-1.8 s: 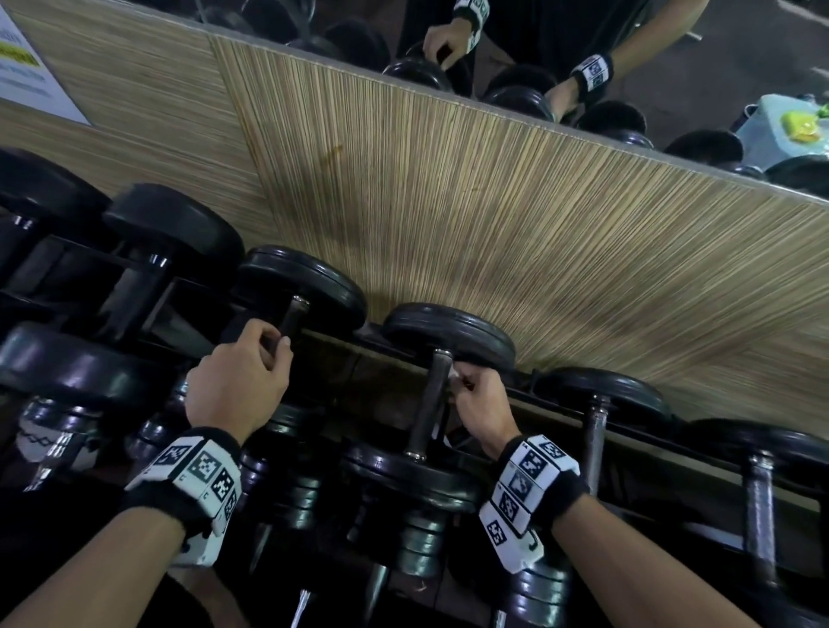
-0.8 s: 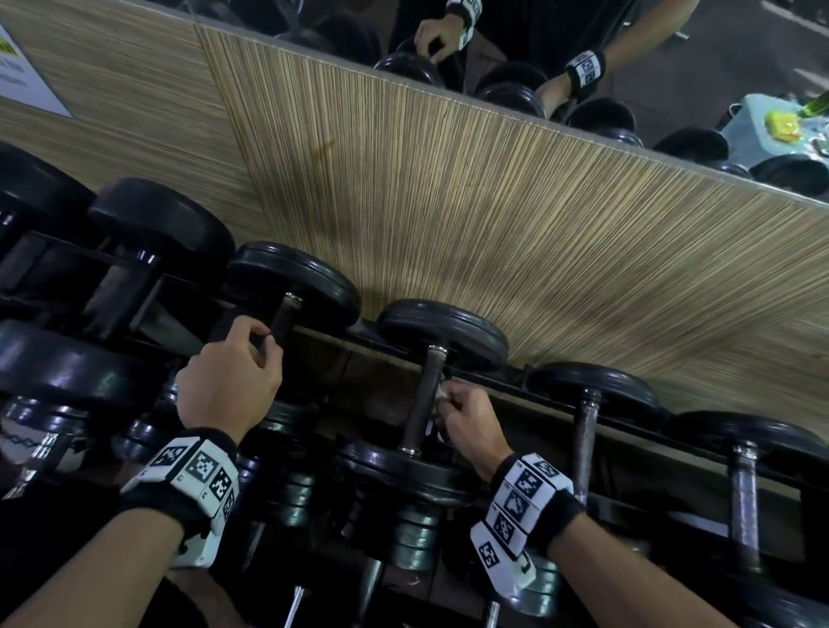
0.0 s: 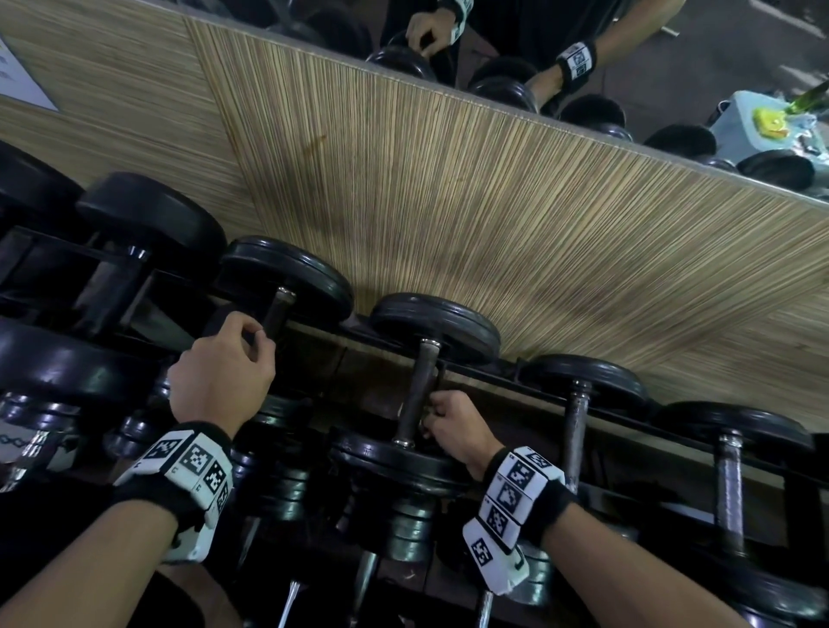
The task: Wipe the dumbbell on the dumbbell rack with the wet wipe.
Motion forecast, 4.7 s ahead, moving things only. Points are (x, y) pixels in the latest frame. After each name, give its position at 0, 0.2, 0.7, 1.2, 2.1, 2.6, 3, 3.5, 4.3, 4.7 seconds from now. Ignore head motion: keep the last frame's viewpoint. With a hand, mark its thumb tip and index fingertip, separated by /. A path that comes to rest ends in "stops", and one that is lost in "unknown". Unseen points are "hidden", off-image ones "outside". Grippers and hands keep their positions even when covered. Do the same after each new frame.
white wet wipe: (427, 417) (426, 425) (424, 422) (442, 368) (433, 407) (427, 409) (432, 380) (424, 350) (406, 405) (424, 346)
right hand: (431, 423)/(418, 427) (431, 433)/(428, 443) (423, 427)/(413, 427) (438, 370)/(429, 380) (434, 399)/(426, 409) (429, 401)/(424, 411) (435, 383)/(427, 387) (433, 363)/(418, 355) (416, 413)/(399, 413) (434, 352)/(417, 344)

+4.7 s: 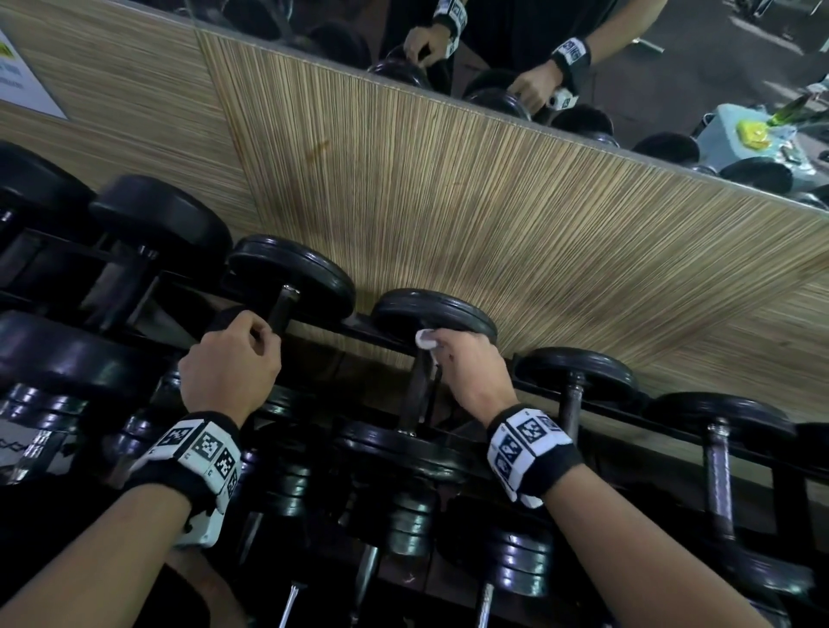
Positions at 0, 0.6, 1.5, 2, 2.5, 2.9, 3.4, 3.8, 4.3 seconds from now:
white wet wipe: (425, 339) (422, 353) (444, 400) (391, 352) (398, 401) (410, 353) (411, 348) (396, 404) (419, 356)
left hand: (267, 330)/(264, 337) (268, 329)/(264, 336) (428, 402)/(432, 393) (396, 351)/(386, 359) (399, 407)/(384, 418) (407, 354)/(404, 372) (412, 348)/(410, 360) (396, 410)/(393, 420) (413, 360)/(427, 360)
right hand: (434, 345)/(418, 337) (428, 355)/(410, 349) (448, 402)/(444, 389) (535, 434)/(532, 425) (586, 460)/(569, 468) stops

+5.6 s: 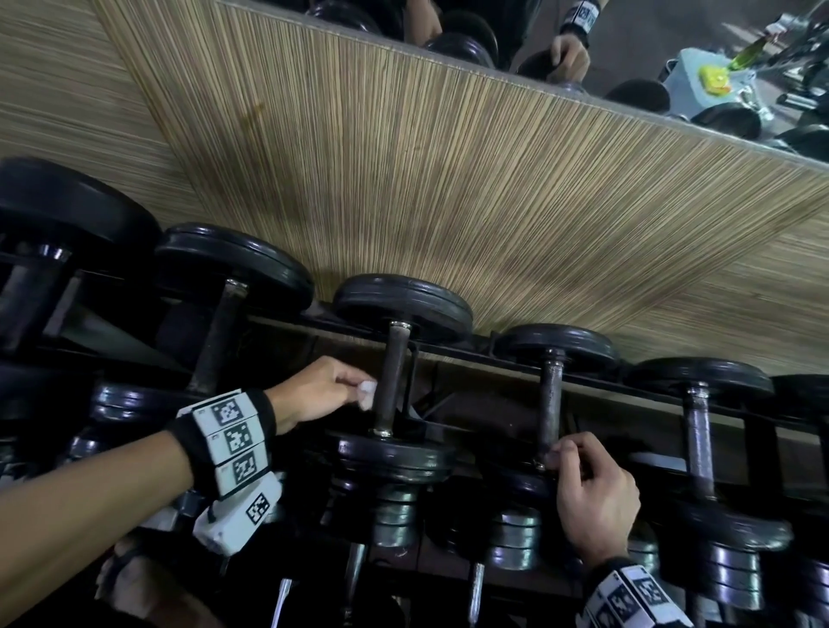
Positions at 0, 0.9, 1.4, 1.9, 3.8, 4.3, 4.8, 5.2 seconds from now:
white wet wipe: (367, 392) (374, 363) (369, 404) (392, 398) hidden hidden hidden hidden
left hand: (366, 394)/(370, 408) (374, 360)/(388, 367) (377, 402)/(368, 422) (375, 391)/(389, 406) unknown

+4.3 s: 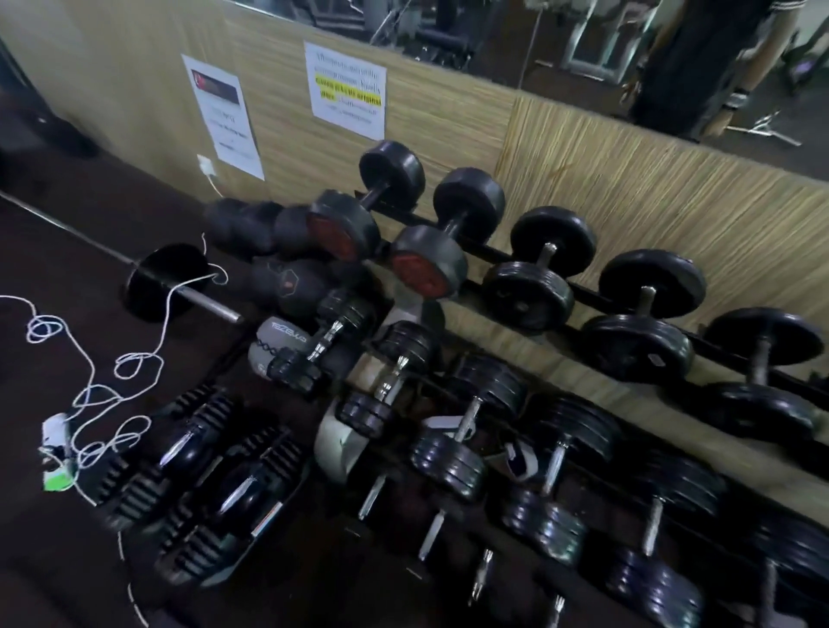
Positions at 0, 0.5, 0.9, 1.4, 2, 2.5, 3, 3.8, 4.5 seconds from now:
white wet wipe: hidden hidden hidden hidden hidden (545, 288) (546, 288) (529, 267) (540, 294)

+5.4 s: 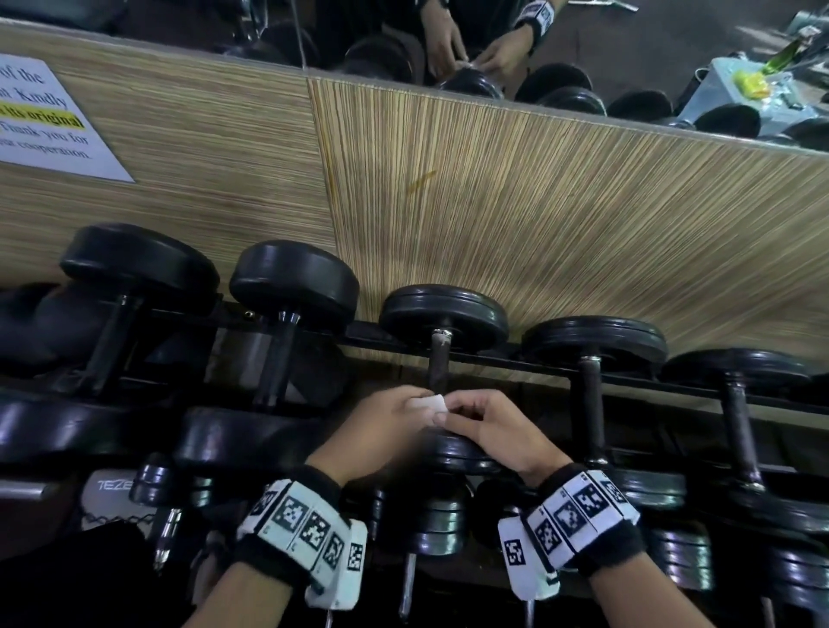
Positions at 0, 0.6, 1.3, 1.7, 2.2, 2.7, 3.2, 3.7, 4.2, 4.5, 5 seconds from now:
white wet wipe: (429, 408) (416, 409) (417, 413) (412, 409) (414, 411) (450, 408) (455, 356) (457, 350) (462, 350) (454, 354) (453, 346)
left hand: (433, 411)/(439, 400) (421, 415)/(423, 417) (422, 415)/(428, 420) (404, 401)/(414, 405) (422, 407)/(421, 421) (446, 391)/(435, 390) (403, 386)/(414, 394) stops
right hand: (434, 416)/(426, 419) (475, 410)/(451, 413) (479, 414)/(456, 417) (481, 415)/(459, 417) (485, 415)/(460, 420) (458, 406)/(460, 416) (449, 354)/(446, 370) (463, 350)/(451, 360) (470, 344)/(459, 356) (453, 351)/(445, 369) (456, 337)/(446, 353)

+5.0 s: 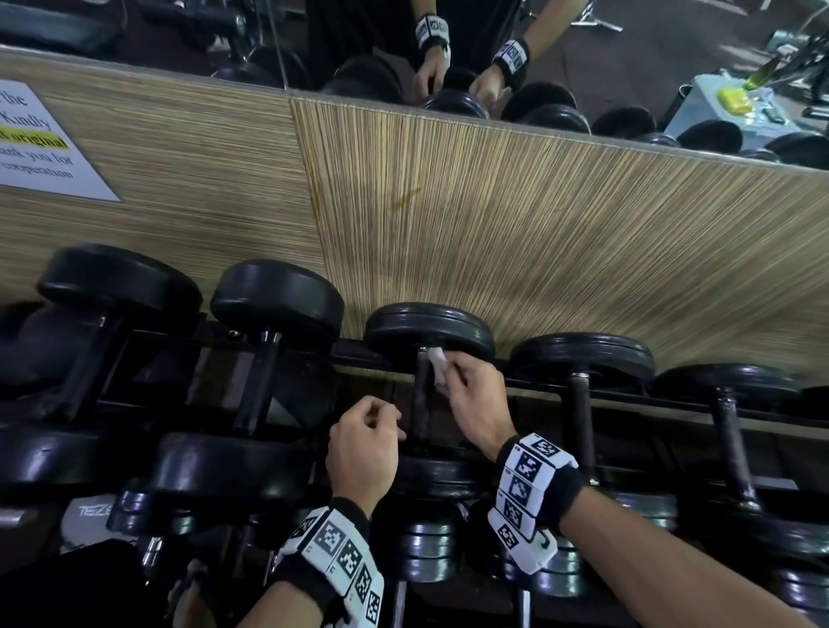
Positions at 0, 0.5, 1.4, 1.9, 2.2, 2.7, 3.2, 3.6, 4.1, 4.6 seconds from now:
white wet wipe: (438, 365) (418, 394) (447, 363) (421, 368) (408, 364) (431, 386) (442, 376) (443, 386) stops
left hand: (386, 406)/(400, 416) (409, 395)/(408, 398) (438, 369)/(455, 360) (408, 368)/(419, 384) (404, 359)/(419, 363) (420, 383)/(404, 372) (261, 383)/(254, 388) (255, 382)/(253, 389) (250, 384)/(249, 398) (250, 390)/(246, 408)
right hand: (441, 355)/(431, 372) (433, 392)/(442, 373) (465, 391)/(452, 391) (465, 392)/(450, 398) (465, 392)/(450, 399) (440, 389)/(439, 387) (443, 375)/(439, 380) (444, 381)/(434, 392) (443, 386)/(424, 387) (440, 397)/(428, 406)

